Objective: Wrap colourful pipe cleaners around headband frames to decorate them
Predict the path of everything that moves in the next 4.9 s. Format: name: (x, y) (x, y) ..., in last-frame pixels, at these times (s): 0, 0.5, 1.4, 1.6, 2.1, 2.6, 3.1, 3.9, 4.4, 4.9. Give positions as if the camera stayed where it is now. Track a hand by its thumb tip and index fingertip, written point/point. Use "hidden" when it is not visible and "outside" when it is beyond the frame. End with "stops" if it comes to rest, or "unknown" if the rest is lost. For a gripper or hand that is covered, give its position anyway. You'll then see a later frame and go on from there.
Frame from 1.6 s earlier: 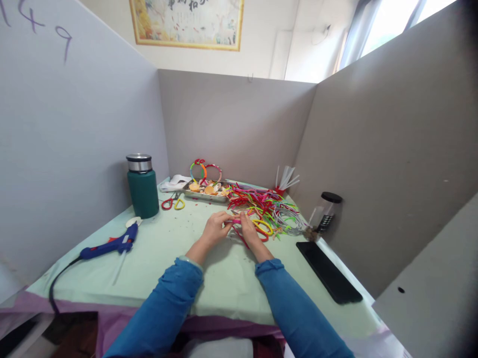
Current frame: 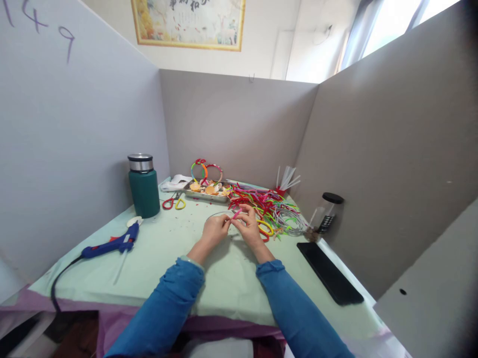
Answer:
thin white headband frame: (223, 218) (230, 225) (231, 229) (233, 230) (237, 229) (235, 228) (231, 223) (233, 218) (233, 218) (232, 223)
left hand: (229, 221)/(231, 222) (229, 216)/(230, 218) (227, 214)/(227, 215) (228, 217)/(228, 217) (228, 221)/(230, 220) (227, 214)/(229, 213) (220, 214)/(221, 212) (228, 219)/(231, 218) (228, 218)/(231, 216) (233, 222)/(234, 223)
right hand: (233, 220)/(234, 221) (234, 219)/(234, 219) (232, 220)/(232, 224) (240, 214)/(241, 212) (250, 209)/(244, 209) (244, 213)/(241, 214) (239, 217)/(237, 217) (232, 225)/(227, 225) (228, 227)/(225, 233) (231, 226)/(230, 228)

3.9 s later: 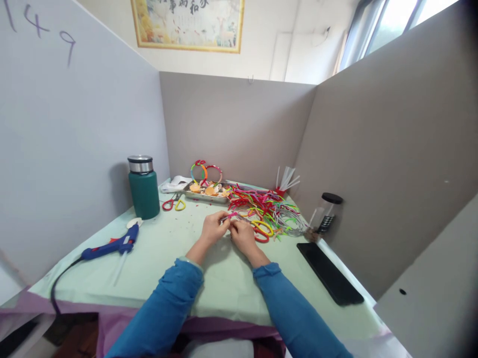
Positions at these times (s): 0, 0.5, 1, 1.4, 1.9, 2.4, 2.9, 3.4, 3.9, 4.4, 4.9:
pink pipe cleaner: (231, 216) (232, 214) (236, 221) (229, 216) (229, 230) (233, 222) (236, 215) (237, 212) (232, 210) stops
thin white headband frame: (232, 219) (232, 219) (232, 224) (231, 227) (234, 229) (235, 230) (231, 226) (231, 223) (224, 219) (229, 227) (230, 228)
left hand: (228, 220)/(230, 219) (228, 219)/(231, 217) (232, 223)/(234, 224) (226, 215)/(228, 214) (231, 217)/(233, 215) (235, 221)/(238, 219) (238, 226)/(240, 227) (234, 225)/(237, 221) (230, 223)/(233, 223) (226, 216)/(227, 220) (229, 214)/(226, 216)
right hand: (231, 225)/(226, 226) (228, 228)/(224, 234) (231, 226)/(230, 229) (237, 220)/(232, 221) (244, 212)/(233, 226) (243, 212)/(230, 218) (238, 217)/(235, 218) (238, 216)/(238, 216) (236, 219)/(235, 219) (234, 221)/(233, 221) (230, 223)/(231, 223)

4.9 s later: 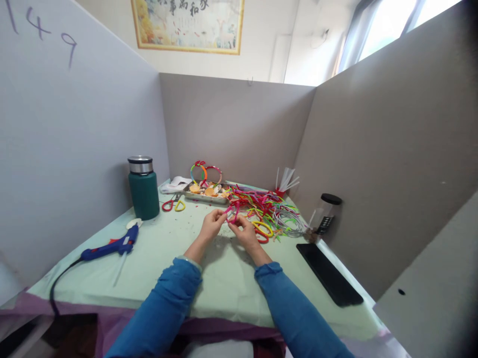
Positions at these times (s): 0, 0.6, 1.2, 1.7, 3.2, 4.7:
pink pipe cleaner: (232, 213) (234, 216) (234, 216) (232, 213) (231, 216) (233, 224)
thin white headband frame: (229, 229) (229, 230) (230, 229) (228, 226) (229, 226) (238, 240)
left hand: (228, 214)/(226, 217) (230, 215)/(229, 217) (229, 215)/(231, 218) (224, 212)/(227, 213) (226, 212)/(228, 213) (234, 217)/(234, 225)

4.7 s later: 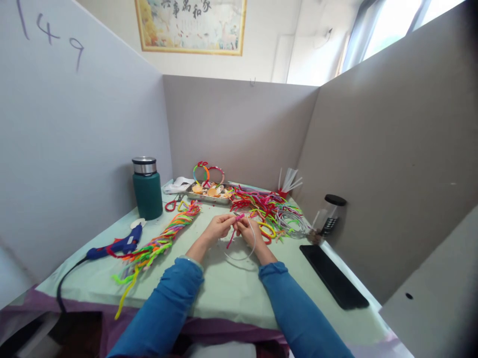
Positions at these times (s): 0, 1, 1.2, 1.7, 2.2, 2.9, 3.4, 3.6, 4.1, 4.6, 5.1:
thin white headband frame: (240, 241) (235, 241) (234, 240) (233, 236) (236, 236) (236, 238) (233, 245) stops
left hand: (237, 218)/(236, 226) (237, 221)/(234, 224) (237, 221)/(234, 225) (233, 216)/(231, 218) (233, 216)/(231, 217) (235, 218)/(231, 221) (237, 225)/(232, 226) (238, 225)/(233, 227) (235, 223)/(234, 225) (238, 228)/(234, 231) (238, 227)/(234, 228)
right hand: (237, 223)/(236, 229) (256, 210)/(249, 211) (249, 213)/(244, 217) (236, 221)/(233, 222) (233, 224)/(232, 232) (236, 221)/(235, 228) (239, 221)/(241, 223) (240, 221)/(242, 223) (242, 216)/(240, 219) (244, 216)/(243, 216) (245, 215)/(243, 215)

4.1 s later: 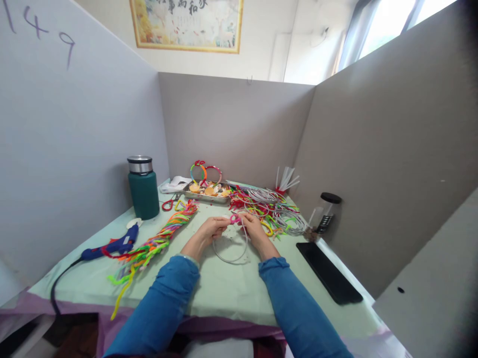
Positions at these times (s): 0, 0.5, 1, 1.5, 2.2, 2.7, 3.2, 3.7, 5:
right hand: (240, 215)/(238, 217) (242, 214)/(240, 214) (242, 214)/(240, 214) (243, 212)/(242, 212) (233, 221)/(234, 220) (234, 221)/(236, 221) (235, 221)/(237, 221) (236, 219)/(237, 223) (227, 229)/(229, 229)

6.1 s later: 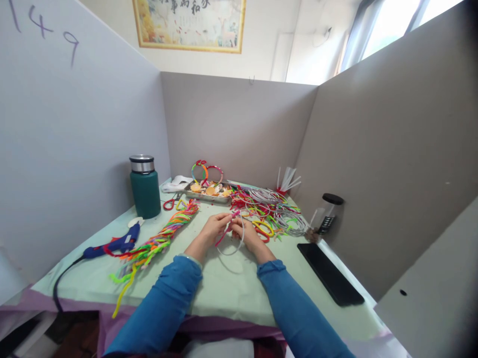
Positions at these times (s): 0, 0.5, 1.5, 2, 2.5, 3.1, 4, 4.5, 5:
pink pipe cleaner: (228, 224) (232, 212) (232, 212) (241, 226) (241, 227) (238, 222) (235, 220) (234, 222) (227, 220)
thin white headband frame: (230, 236) (228, 232) (229, 230) (231, 250) (232, 251) (233, 245) (232, 243) (230, 241) (230, 234)
left hand: (234, 217)/(235, 220) (231, 214)/(232, 218) (228, 212)/(225, 217) (237, 231)/(232, 231) (237, 231)/(233, 232) (236, 227)/(230, 229) (235, 223)/(229, 227) (232, 220)/(226, 224) (230, 216)/(227, 219)
right hand: (230, 225)/(230, 229) (233, 221)/(232, 221) (241, 215)/(239, 213) (241, 216)/(239, 216) (243, 214)/(240, 213) (242, 214)/(239, 212) (236, 219)/(232, 219) (229, 229)/(227, 230) (247, 211)/(243, 211)

